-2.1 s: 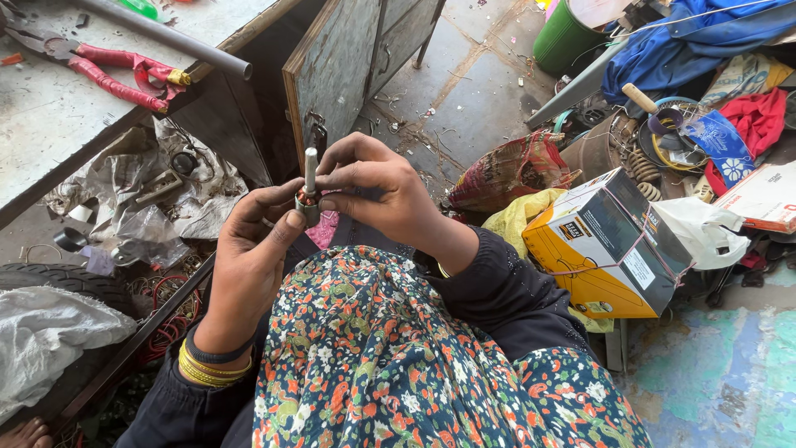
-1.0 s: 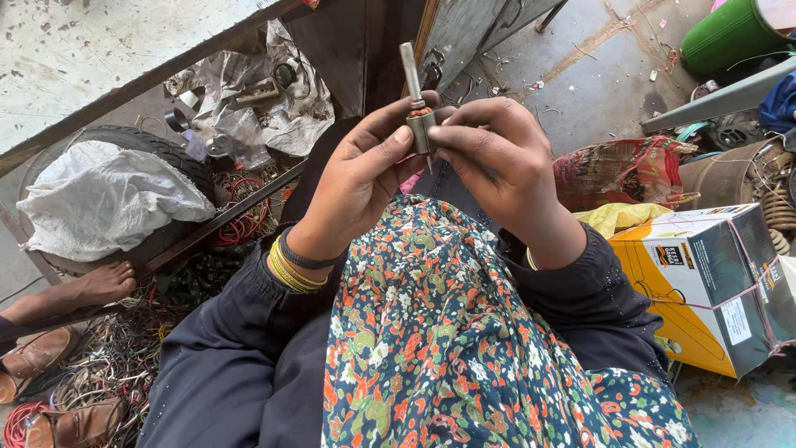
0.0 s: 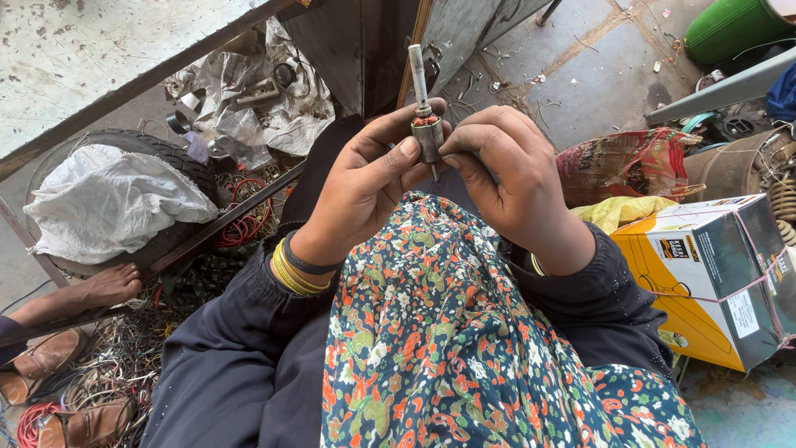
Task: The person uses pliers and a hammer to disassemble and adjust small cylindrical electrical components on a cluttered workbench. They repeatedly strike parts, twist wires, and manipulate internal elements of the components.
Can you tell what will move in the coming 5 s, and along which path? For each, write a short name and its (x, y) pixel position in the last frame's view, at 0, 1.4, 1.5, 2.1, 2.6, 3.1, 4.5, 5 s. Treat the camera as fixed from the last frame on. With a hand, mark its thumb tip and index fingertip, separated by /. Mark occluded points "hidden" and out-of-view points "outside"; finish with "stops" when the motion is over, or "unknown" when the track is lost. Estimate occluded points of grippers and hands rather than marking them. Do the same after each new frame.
small motor armature with silver shaft: (428, 136) (416, 132) (395, 126) (218, 38) hidden hidden hidden hidden
large motor armature with long shaft: hidden hidden hidden outside outside outside (493, 144) (483, 137)
black plastic fan disc: hidden hidden hidden outside outside outside (448, 171) (443, 164)
left hand: (407, 141)/(433, 104) (403, 142)/(418, 96) (382, 140)/(388, 86) (242, 65)/outside outside outside (427, 200)/(419, 116) (451, 237)/(421, 115)
right hand: (449, 154)/(454, 143) (470, 147)/(458, 104) (470, 149)/(467, 98) (479, 153)/(477, 105) (552, 164)/(550, 124) (532, 178)/(526, 146) (548, 157)/(530, 114) (541, 129)/(522, 113)

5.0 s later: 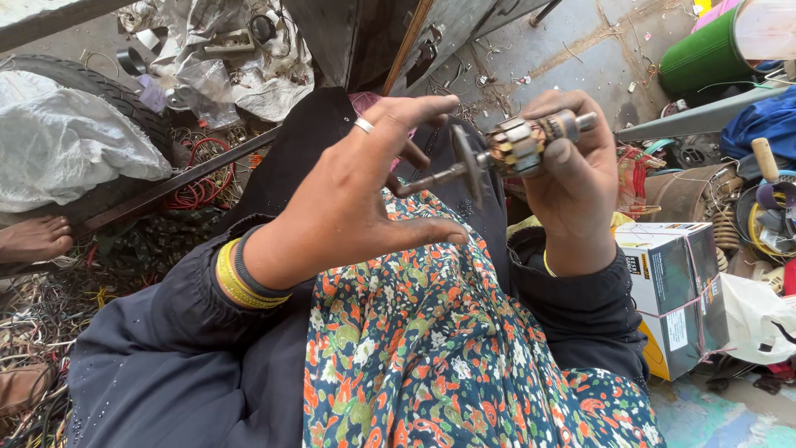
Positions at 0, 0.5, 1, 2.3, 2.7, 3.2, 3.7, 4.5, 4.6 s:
large motor armature with long shaft: (516, 147) (481, 160) (474, 167) (484, 177) (523, 142) (521, 139) (466, 203) outside outside
black plastic fan disc: (468, 167) (433, 171) (429, 179) (445, 195) (484, 169) (493, 172) (431, 213) (309, 17) (324, 31)
left hand: (458, 241)/(450, 109) (464, 226)/(455, 112) (459, 215)/(445, 143) (447, 176)/(473, 171) (451, 196)/(485, 152) (458, 236)/(480, 142) (463, 250)/(479, 150) (267, 6)/outside (291, 15)/outside
right hand: (562, 145)/(541, 123) (543, 156)/(511, 137) (532, 168)/(508, 139) (524, 166)/(516, 150) (573, 95)/(535, 105) (573, 93)/(524, 102) (475, 199)/(481, 168) (414, 167)/(418, 95) (387, 139)/(389, 69)

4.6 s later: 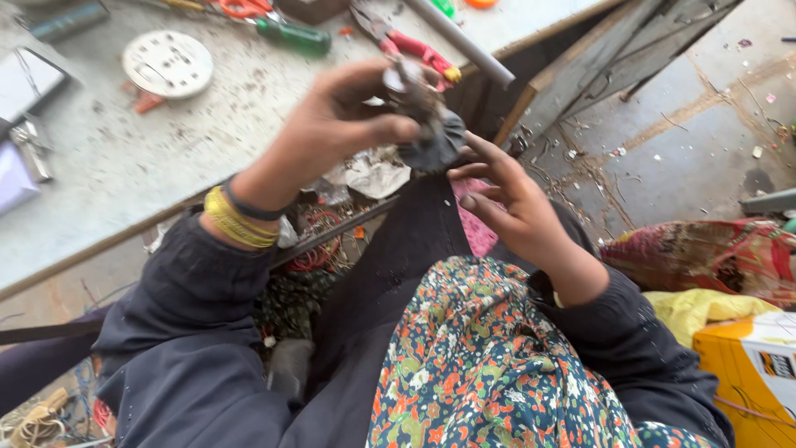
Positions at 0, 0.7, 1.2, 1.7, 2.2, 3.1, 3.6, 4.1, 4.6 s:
large motor armature with long shaft: (420, 105) (481, 112) (507, 126) (484, 132) (448, 105) (459, 76) (465, 72) (487, 50) (468, 8)
black plastic fan disc: (432, 141) (481, 149) (503, 157) (483, 163) (455, 139) (465, 110) (470, 107) (493, 88) (476, 47)
red-handled pliers: (400, 44) (400, 44) (433, 46) outside outside (397, 0) (413, 41) (418, 4) outside
left hand: (409, 129)/(425, 81) (385, 68)/(393, 25) (440, 86)/(454, 45) outside outside outside (397, 89)/(415, 32) (401, 67)/outside outside
right hand: (469, 202)/(471, 150) (480, 167)/(468, 165) (498, 171)/(489, 169) (481, 180)/(470, 176) (459, 157)/(448, 160) (471, 130)/(459, 141) (468, 127)/(462, 134) (485, 110)/(481, 107) (474, 74)/(469, 69)

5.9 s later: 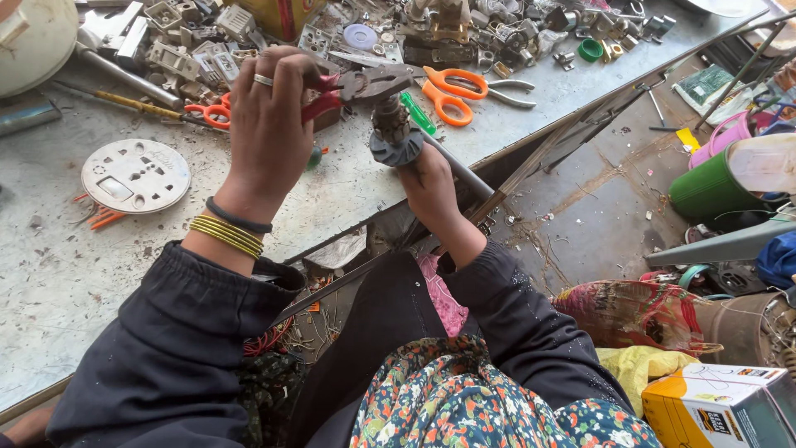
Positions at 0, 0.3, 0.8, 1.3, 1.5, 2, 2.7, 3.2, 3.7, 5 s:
red-handled pliers: (338, 90) (342, 96) (334, 77) (340, 84) (343, 85) (342, 93) (346, 97) (338, 89) (327, 77) (334, 89)
left hand: (318, 96)/(313, 75) (309, 95)/(323, 71) (318, 101)/(327, 60) (319, 96)/(328, 46) (321, 98)/(326, 44) (309, 103)/(327, 61) (341, 114)/(331, 82) (335, 108)/(318, 81) (326, 96)/(313, 66) (316, 107)/(323, 82)

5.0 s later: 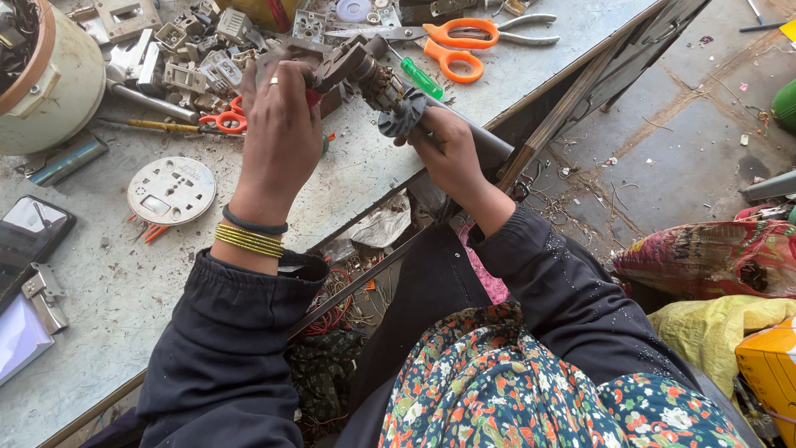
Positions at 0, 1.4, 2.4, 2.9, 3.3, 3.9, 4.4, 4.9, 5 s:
large motor armature with long shaft: (382, 90) (289, 43) (288, 45) (293, 44) (296, 35) (271, 21) (248, 7) (364, 95) (369, 98)
black plastic fan disc: (402, 113) (315, 58) (317, 68) (336, 78) (332, 69) (326, 69) (355, 94) hidden hidden
red-handled pliers: (323, 77) (239, 65) (239, 62) (240, 55) (240, 55) (192, 56) (201, 54) (307, 95) (313, 98)
hammer with gray metal handle: (448, 116) (422, 99) (387, 56) (398, 64) (392, 79) (408, 55) (416, 68) stops
left hand: (311, 99)/(309, 72) (232, 72)/(235, 71) (229, 69)/(230, 62) (230, 65)/(236, 69) (227, 57)/(233, 61) (204, 56)/(192, 57) (252, 73)/(232, 73) (350, 128)/(329, 116) (359, 130)/(337, 119)
right hand: (400, 124)/(393, 119) (449, 130)/(450, 93) (394, 111)/(388, 47) (392, 102)/(382, 48) (394, 109)/(386, 44) (397, 79)/(371, 47) (361, 100)/(339, 70) (407, 136)/(392, 121) (407, 148)/(400, 124)

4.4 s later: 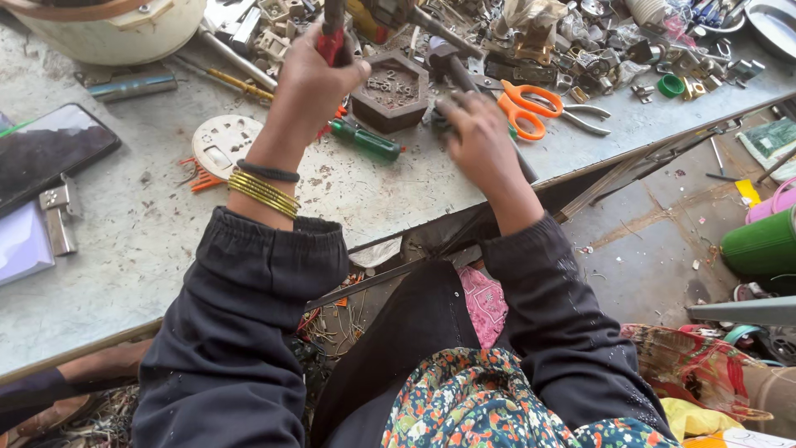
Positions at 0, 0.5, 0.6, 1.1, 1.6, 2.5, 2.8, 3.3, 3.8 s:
large motor armature with long shaft: (392, 10) (483, 124) (488, 129) (506, 184) (560, 278) (569, 315) (576, 333) (574, 326) (590, 319)
black plastic fan disc: (443, 116) hidden hidden hidden (521, 167) hidden hidden hidden hidden
red-handled pliers: (331, 35) (423, 106) (427, 110) (469, 180) (506, 292) (511, 304) (517, 312) (517, 303) (533, 282)
left hand: (368, 67)/(350, 61) (448, 146)/(434, 130) (455, 151)/(441, 135) (501, 230)/(506, 209) (533, 331)/(518, 323) (521, 351)/(508, 333) (516, 359)/(506, 338) (512, 344)/(511, 321) (516, 294)/(516, 279)
right hand: (450, 123)/(442, 91) (525, 173)/(505, 155) (522, 184)/(516, 161) (556, 312)/(577, 234) (566, 331)/(636, 276) (575, 345)/(590, 302) (598, 355)/(600, 316) (589, 337)/(593, 312) (601, 343)/(620, 312)

